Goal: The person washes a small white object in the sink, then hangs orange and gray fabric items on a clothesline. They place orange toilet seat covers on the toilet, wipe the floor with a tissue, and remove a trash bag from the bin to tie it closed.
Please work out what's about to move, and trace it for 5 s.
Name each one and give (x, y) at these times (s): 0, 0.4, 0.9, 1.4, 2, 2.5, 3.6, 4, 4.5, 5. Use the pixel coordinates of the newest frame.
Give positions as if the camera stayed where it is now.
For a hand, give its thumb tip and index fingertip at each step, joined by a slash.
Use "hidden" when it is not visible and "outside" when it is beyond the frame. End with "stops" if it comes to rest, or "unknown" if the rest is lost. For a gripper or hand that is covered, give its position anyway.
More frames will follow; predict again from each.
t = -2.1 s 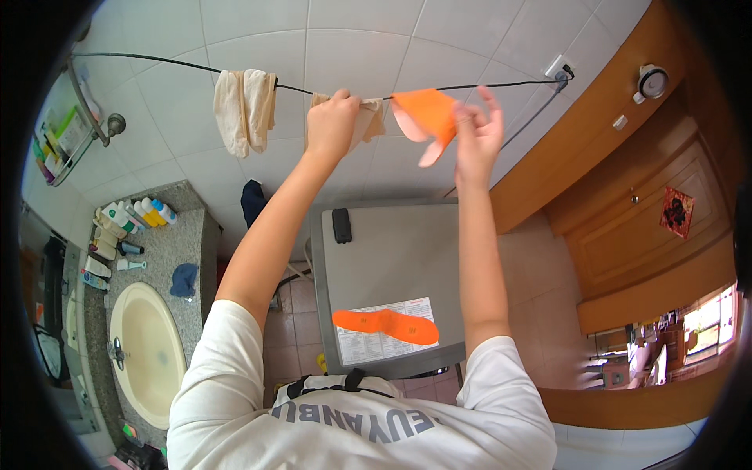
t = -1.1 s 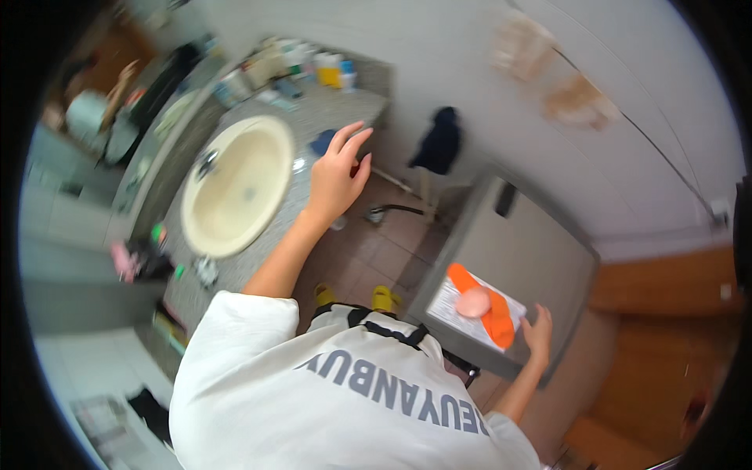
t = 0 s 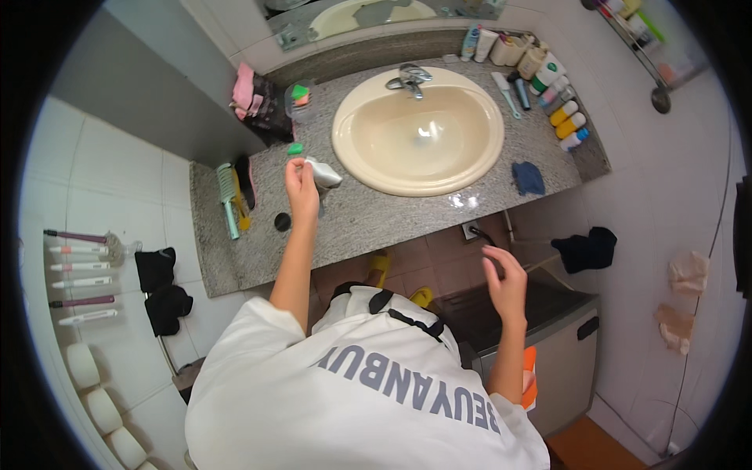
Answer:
gray toilet seat cover with white backing: (321, 173) (516, 235) (604, 326) (626, 379) (619, 382) (621, 383) (612, 378) (632, 414) (679, 388) (662, 381)
left hand: (309, 162)/(310, 162) (483, 228)/(492, 213) (524, 262)/(536, 263) (603, 339)/(612, 325) (611, 369)/(614, 360) (592, 376)/(597, 367) (580, 351)/(589, 342) (546, 335)/(558, 329) (512, 257)/(522, 246) (502, 249)/(511, 236)
right hand: (489, 261)/(490, 251) (516, 233)/(519, 202) (629, 328)/(640, 316) (624, 371)/(647, 358) (627, 369)/(620, 358) (636, 386)/(637, 377) (631, 399)/(638, 390) (648, 418)/(654, 406) (699, 383)/(702, 383) (689, 374)/(676, 382)

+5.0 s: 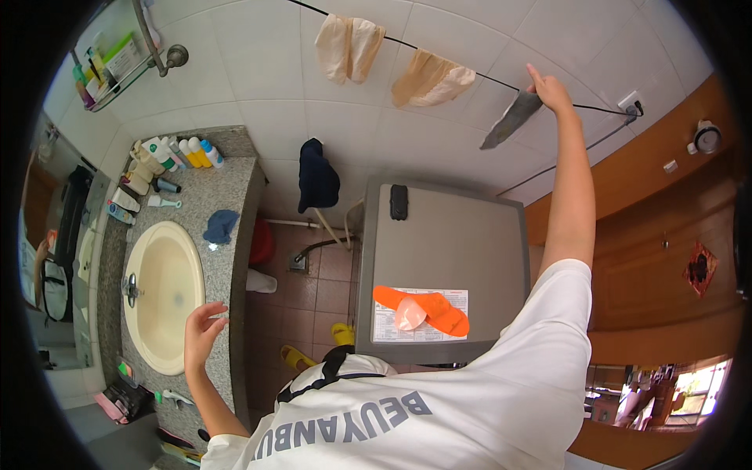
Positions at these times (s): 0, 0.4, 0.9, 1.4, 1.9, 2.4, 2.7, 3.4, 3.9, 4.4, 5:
gray toilet seat cover with white backing: (176, 397) (176, 397) (176, 397) (179, 370) (200, 317) (244, 324) (265, 328) (276, 296) (265, 310) (441, 219) (505, 97)
left hand: (223, 321)/(219, 304) (188, 328)/(183, 320) (187, 406)/(186, 419) (167, 374)/(169, 371) (199, 334)/(200, 328) (194, 304)/(210, 305) (258, 346)/(250, 336) (213, 278)/(203, 278) (240, 313)/(244, 296) (226, 312)/(229, 296) (226, 329)/(229, 320)
right hand: (529, 67)/(534, 88) (573, 75)/(566, 68) (388, 215)/(377, 206) (229, 300)/(229, 304) (206, 312)/(200, 306) (292, 324)/(279, 318) (293, 337)/(287, 314) (321, 335)/(320, 324) (298, 330)/(297, 300) (451, 195)/(452, 174) (498, 72)/(504, 63)

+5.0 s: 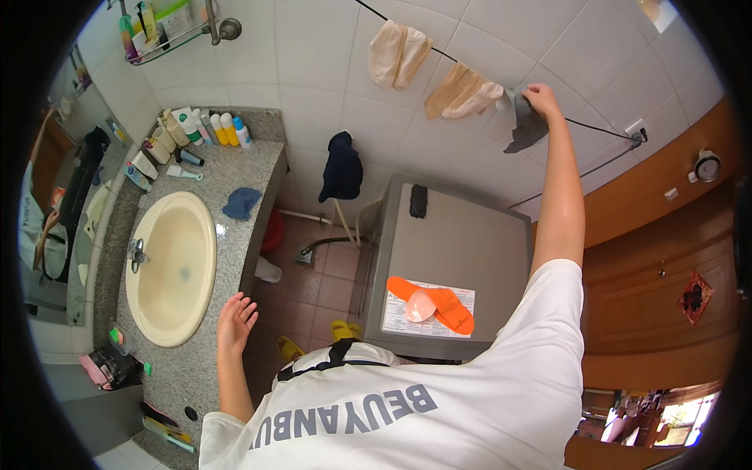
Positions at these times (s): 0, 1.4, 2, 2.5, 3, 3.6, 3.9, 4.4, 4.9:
orange toilet seat cover: (423, 305) (420, 294) (318, 328) (278, 393) (316, 426) outside outside outside outside
orange toilet seat cover: (439, 301) (439, 301) (439, 301) (411, 297) (327, 428) outside outside outside outside
gray toilet seat cover with white backing: (524, 115) (510, 130) stops
dark round disc: (192, 414) (192, 414) (192, 414) (192, 414) (192, 414) (192, 414) (192, 414) (212, 428) (290, 462)
left hand: (236, 302)/(240, 294) (253, 339)/(243, 329) (312, 326)/(321, 330) (268, 390)/(275, 389) (326, 425)/(322, 414) outside outside outside outside
right hand: (519, 92)/(525, 85) (428, 297)/(431, 286) (365, 333)/(357, 313) (415, 295)/(420, 288) (341, 432)/(333, 428) (252, 421)/(229, 411) (225, 427)/(197, 419) (233, 430)/(213, 425) (289, 455)/(283, 451)

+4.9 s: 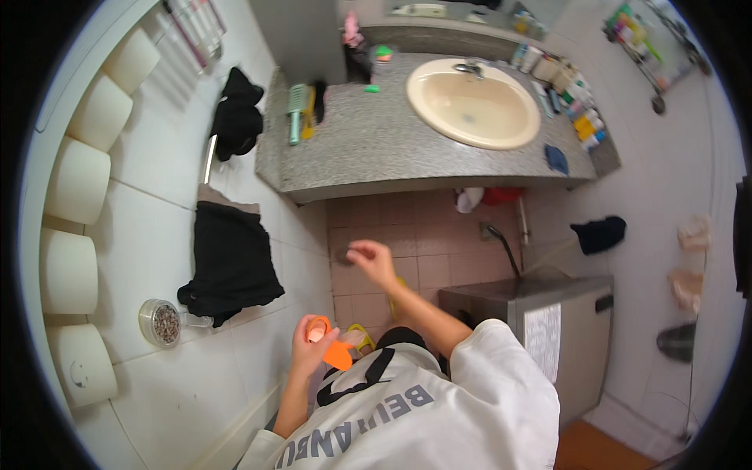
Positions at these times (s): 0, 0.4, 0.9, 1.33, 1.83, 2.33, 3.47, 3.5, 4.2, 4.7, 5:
orange toilet seat cover: (321, 336) (342, 362) (366, 385) (321, 444) outside outside (110, 354) (111, 352) (160, 357) (139, 324) (139, 308)
orange toilet seat cover: (337, 355) (349, 383) (371, 409) (310, 459) outside outside (119, 356) (120, 354) (171, 360) (148, 326) (148, 309)
dark round disc: (345, 256) (370, 354) (391, 383) (329, 430) (248, 463) (195, 409) (133, 323) (133, 321) (129, 227) (125, 201) (121, 194)
left hand: (336, 330)/(323, 321) (359, 361)/(351, 351) (384, 390)/(378, 381) (329, 450)/(320, 444) outside (219, 469)/(213, 465) (111, 352)/(109, 348) (111, 350)/(109, 345) (161, 355)/(160, 355) (140, 322)/(140, 324) (139, 306)/(140, 310)
right hand: (351, 254)/(352, 247) (376, 350)/(376, 339) (394, 378)/(393, 365) (338, 425)/(323, 416) (252, 455)/(244, 449) (198, 405)/(192, 397) (138, 324)/(137, 316) (137, 321)/(136, 313) (132, 227)/(134, 220) (127, 201)/(129, 194) (123, 194)/(124, 187)

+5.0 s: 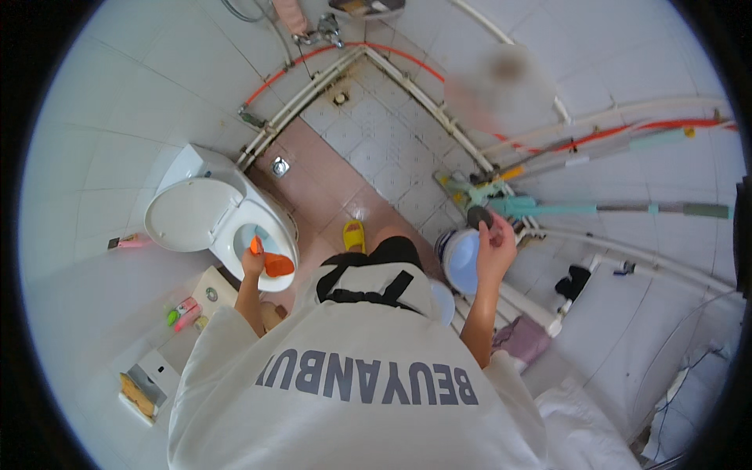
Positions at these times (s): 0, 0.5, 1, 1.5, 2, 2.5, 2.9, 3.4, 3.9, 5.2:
orange toilet seat cover: (259, 250) (265, 263) (294, 271) (258, 193) (255, 333) (280, 366) (288, 387) (244, 384) (215, 357) (237, 208)
orange toilet seat cover: (278, 266) (289, 267) (330, 258) (301, 160) (275, 235) (259, 313) (268, 335) (228, 321) (218, 302) (267, 233)
dark round disc: (479, 217) (507, 11) hidden hidden hidden hidden hidden hidden hidden hidden
left hand: (262, 251)/(257, 250) (269, 262)/(266, 264) (298, 264)/(289, 265) (270, 179)/(263, 180) (250, 319)/(245, 319) (282, 361)/(271, 362) (292, 380)/(284, 377) (244, 374)/(239, 372) (223, 356)/(216, 350) (233, 213)/(234, 207)
right hand: (483, 226)/(492, 216) (515, 18)/(522, 15) outside (340, 18)/(334, 18) (242, 225)/(234, 228) (239, 348)/(213, 331) (221, 342)/(215, 345) (191, 288)/(184, 288) (206, 248)/(204, 247) (299, 266)/(303, 265)

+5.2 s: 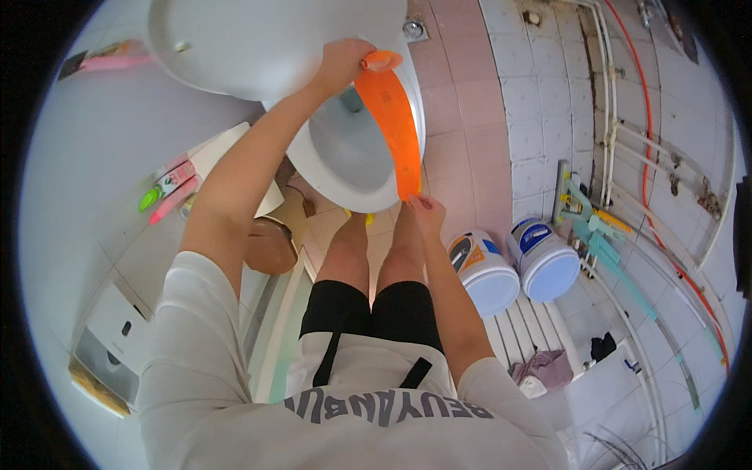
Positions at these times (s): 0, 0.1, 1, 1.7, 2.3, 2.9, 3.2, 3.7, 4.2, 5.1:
orange toilet seat cover: (378, 60) (384, 62) (387, 59) (385, 52) (261, 189) (298, 221) (291, 229) (315, 225) (312, 201) (307, 151)
orange toilet seat cover: (397, 126) (399, 124) (403, 117) stops
left hand: (365, 62)/(372, 54) (368, 59)/(374, 54) (377, 56)/(383, 51) (375, 51)/(381, 44) (249, 175)/(260, 163) (248, 225)/(249, 215) (236, 234)/(244, 221) (281, 223)/(298, 211) (266, 188)/(265, 182) (282, 117)/(282, 112)
right hand: (411, 194)/(413, 193) (410, 190)/(410, 189) (408, 185)/(408, 187) (416, 182)/(424, 184) (402, 194)/(407, 171) (341, 233)/(341, 227) (348, 219)/(346, 213) (353, 262)/(352, 249) (368, 230)/(369, 222) (336, 205)/(337, 203)

